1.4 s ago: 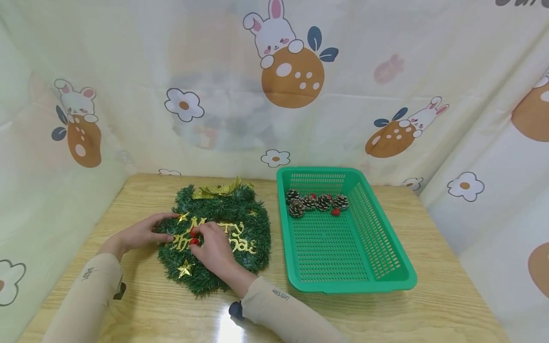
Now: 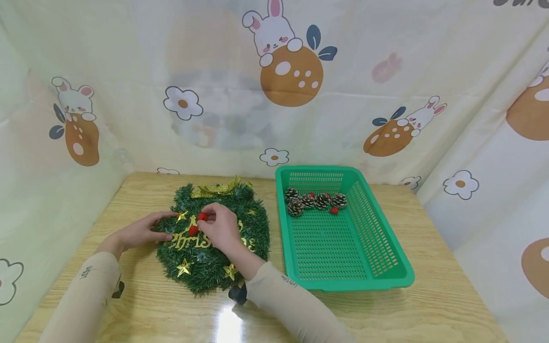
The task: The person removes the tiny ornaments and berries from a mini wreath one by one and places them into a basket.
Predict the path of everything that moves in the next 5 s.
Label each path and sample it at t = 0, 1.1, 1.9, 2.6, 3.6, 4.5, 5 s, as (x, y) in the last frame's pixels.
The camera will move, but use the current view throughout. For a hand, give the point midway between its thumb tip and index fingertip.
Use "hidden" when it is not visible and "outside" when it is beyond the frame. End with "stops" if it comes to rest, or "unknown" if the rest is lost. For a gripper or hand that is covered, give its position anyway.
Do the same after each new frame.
small red berry: (202, 216) (266, 164) (302, 182) (302, 191) (300, 197) stops
right hand: (211, 215) (273, 164) (309, 181) (308, 189) (309, 189) (295, 165) (268, 163)

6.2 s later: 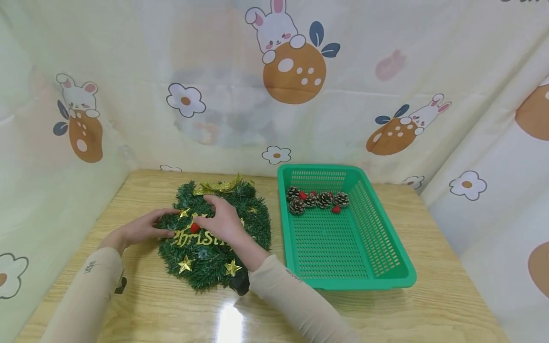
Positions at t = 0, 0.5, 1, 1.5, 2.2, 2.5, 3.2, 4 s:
small red berry: (195, 228) (195, 228) (195, 228) (196, 228) (195, 227) (197, 223) (204, 191) (240, 166)
right hand: (211, 205) (206, 214) (202, 219) (204, 224) (205, 224) (206, 221) (213, 191) (249, 166)

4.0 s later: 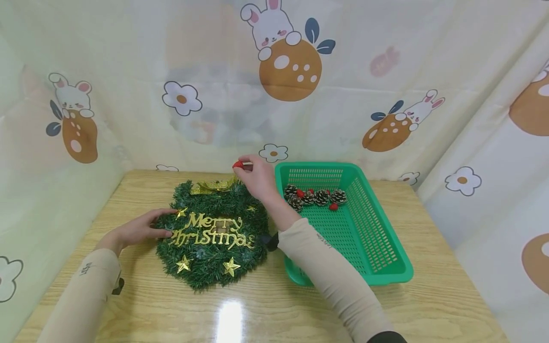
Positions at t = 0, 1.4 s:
small red berry: (238, 165) (309, 177)
right hand: (246, 164) (314, 178)

